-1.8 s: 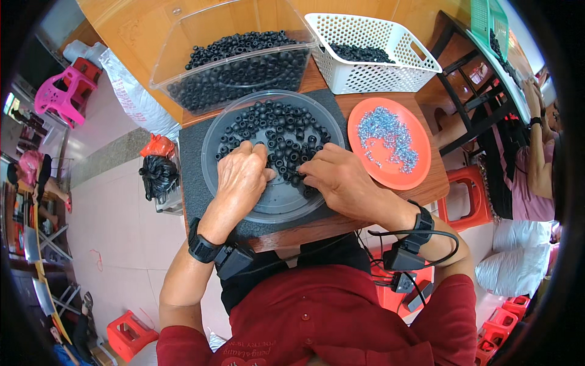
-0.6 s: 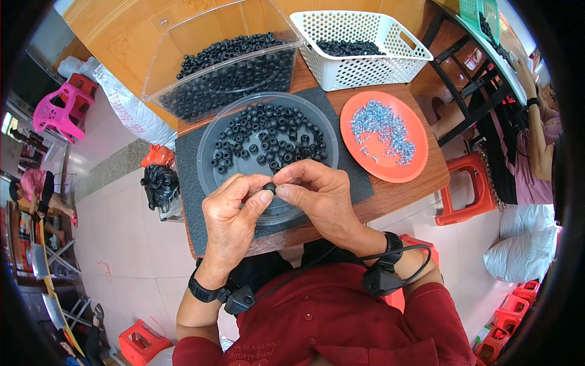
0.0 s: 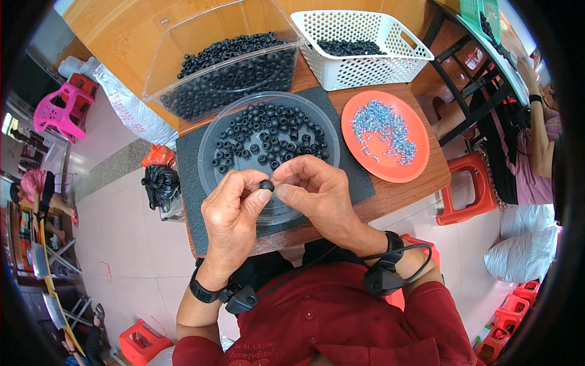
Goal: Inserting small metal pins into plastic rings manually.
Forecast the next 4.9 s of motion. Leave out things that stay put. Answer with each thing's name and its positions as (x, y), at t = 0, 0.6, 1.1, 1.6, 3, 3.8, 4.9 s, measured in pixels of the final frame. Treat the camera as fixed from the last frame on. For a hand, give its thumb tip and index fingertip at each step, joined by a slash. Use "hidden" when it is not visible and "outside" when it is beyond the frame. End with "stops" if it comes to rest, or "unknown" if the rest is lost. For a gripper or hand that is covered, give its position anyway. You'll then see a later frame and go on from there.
black plastic ring: (266, 186) (265, 186) (265, 188) (268, 187) (256, 170) (255, 172) (285, 185)
left hand: (268, 191)/(263, 181) (267, 191)/(262, 179) (266, 194)/(263, 183) (271, 193)/(266, 182) (245, 169)/(257, 169) (245, 170)/(254, 169) (281, 186)/(284, 177)
right hand: (278, 188)/(279, 177) (279, 190)/(279, 177) (279, 194)/(276, 180) (279, 191)/(279, 178) (278, 210)/(272, 199) (390, 160)/(387, 153) (304, 194)/(304, 187)

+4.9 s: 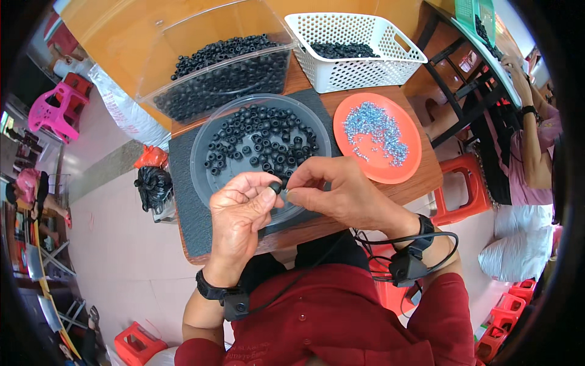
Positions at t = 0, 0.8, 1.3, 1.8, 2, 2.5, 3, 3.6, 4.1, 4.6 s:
black plastic ring: (275, 188) (271, 183) (269, 188) (261, 163) (249, 159) (237, 161) (212, 166) (219, 175) (247, 184) (256, 186)
small metal pin: (285, 190) hidden hidden hidden hidden (237, 160) (212, 165) (219, 175) (249, 184) hidden
left hand: (272, 188)/(275, 180) (266, 185)/(272, 178) (265, 190)/(273, 181) (248, 164)/(264, 164) (236, 160)/(248, 160) (226, 161)/(240, 163) (200, 167)/(217, 166) (207, 177)/(221, 175) (239, 187)/(248, 179) (254, 190)/(257, 177)
right hand: (295, 197)/(295, 190) (280, 186)/(283, 190) (277, 184)/(286, 180) (286, 175)/(290, 168) (274, 181)/(274, 174) (265, 191)/(257, 185) (281, 191)/(278, 185) (264, 187)/(264, 182) (270, 184)/(267, 175) (270, 192)/(271, 184)

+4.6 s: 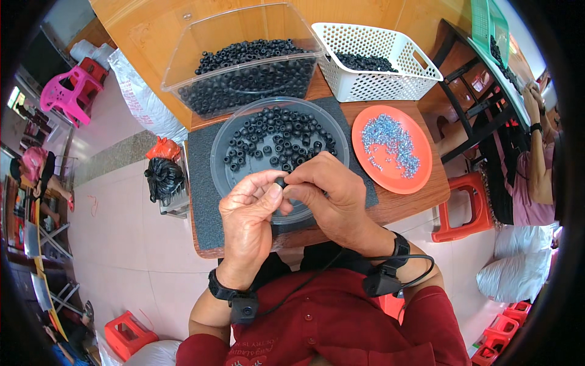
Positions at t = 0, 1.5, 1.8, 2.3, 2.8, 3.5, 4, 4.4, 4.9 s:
black plastic ring: (280, 183) (287, 188) (290, 188) (293, 190) (294, 193) (292, 193) (299, 194) (303, 191) hidden
small black plastic insert: (284, 184) (291, 187) (294, 188) (297, 191) hidden hidden (303, 195) hidden hidden
left hand: (278, 186)/(281, 175) (283, 189)/(288, 183) (282, 187)/(290, 183) (289, 190)/(296, 191) (292, 193)/(296, 192) (290, 193)/(294, 186) (293, 192)/(300, 189) (295, 193)/(306, 195) (236, 166)/(238, 163)
right hand: (293, 190)/(296, 182) (299, 200)/(300, 180) (296, 197)/(300, 175) (294, 201)/(298, 176) (294, 202)/(299, 182) (296, 199)/(299, 182) (300, 200)/(305, 186) (303, 199)/(309, 182) (386, 65)/(386, 51)

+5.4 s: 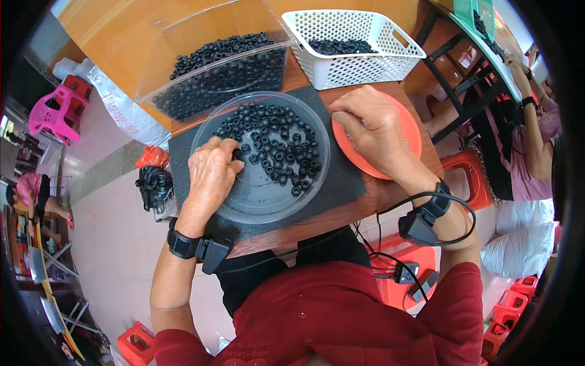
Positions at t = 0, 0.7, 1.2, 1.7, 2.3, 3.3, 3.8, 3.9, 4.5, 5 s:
black plastic ring: (237, 154) (250, 174) (258, 184) (255, 184) (253, 183) hidden hidden hidden hidden (253, 180)
small metal pin: hidden hidden hidden hidden hidden (285, 182) (269, 185) (268, 183) (263, 178) (268, 179)
left hand: (238, 163)/(235, 148) (254, 175)/(252, 173) (257, 181)/(257, 178) (253, 181)/(256, 178) (250, 179)/(253, 178) (274, 191)/(282, 175) (267, 191)/(260, 185) (267, 190)/(260, 187) (262, 181)/(258, 183) (252, 179)/(257, 171)
right hand: (340, 117)/(339, 114) (380, 151)/(379, 145) (363, 145)/(361, 141) (377, 146)/(371, 143) (382, 148)/(379, 145) (293, 185)/(292, 180) (277, 189)/(276, 189) (275, 189)/(274, 186) (273, 178)/(269, 170) (276, 176)/(274, 166)

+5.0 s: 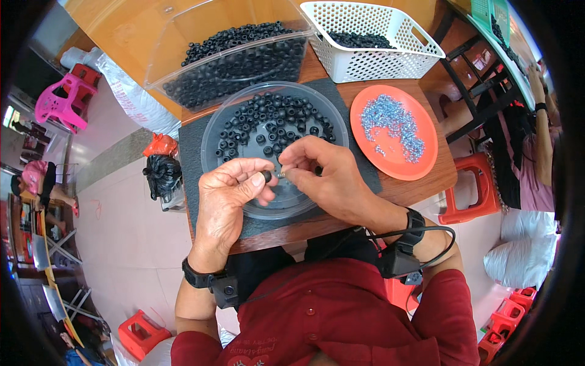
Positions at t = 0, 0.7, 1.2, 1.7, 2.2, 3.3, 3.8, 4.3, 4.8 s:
black plastic ring: (265, 176) (263, 178) (266, 172) (268, 173) (274, 177) (221, 181) (250, 180) (264, 181) (270, 182)
small metal pin: (281, 175) (278, 173) (278, 173) (274, 168) hidden (223, 180) hidden hidden hidden
left hand: (264, 174)/(269, 166) (265, 182)/(265, 164) (262, 171)/(274, 166) (269, 175)/(269, 164) (272, 181)/(275, 169) (214, 184)/(220, 174) (246, 182)/(249, 172) (263, 182)/(264, 172) (263, 182)/(269, 171)
right hand: (290, 171)/(287, 161) (290, 170)/(287, 158) (290, 169)/(287, 155) (288, 169)/(284, 160) (283, 178)/(285, 165) (256, 149)/(253, 145) (273, 178)/(277, 167) (283, 186)/(286, 181) (289, 181)/(281, 174)

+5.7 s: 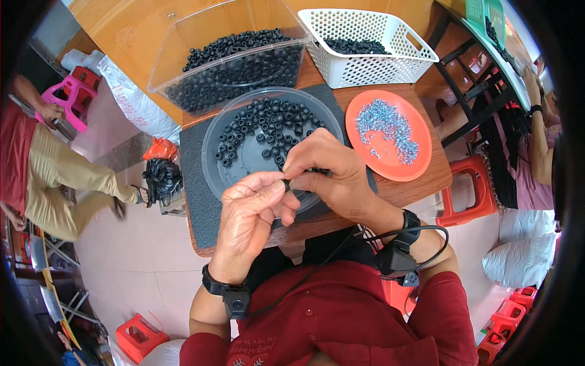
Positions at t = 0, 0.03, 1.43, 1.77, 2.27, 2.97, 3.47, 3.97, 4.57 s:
left hand: (276, 183)/(286, 179) (278, 183)/(287, 179) (282, 182)/(295, 183) (279, 184)/(291, 183) (249, 163)/(253, 160) (264, 163)/(262, 155) (254, 174)/(252, 166) (270, 180)/(270, 173) (276, 184)/(281, 174)
right hand: (295, 182)/(295, 176) (296, 182)/(297, 175) (293, 189)/(289, 166) (290, 194)/(290, 169) (324, 154)/(328, 139) (371, 30)/(379, 21) (389, 149)/(390, 146) (383, 156)/(386, 153) (316, 192)/(317, 185)

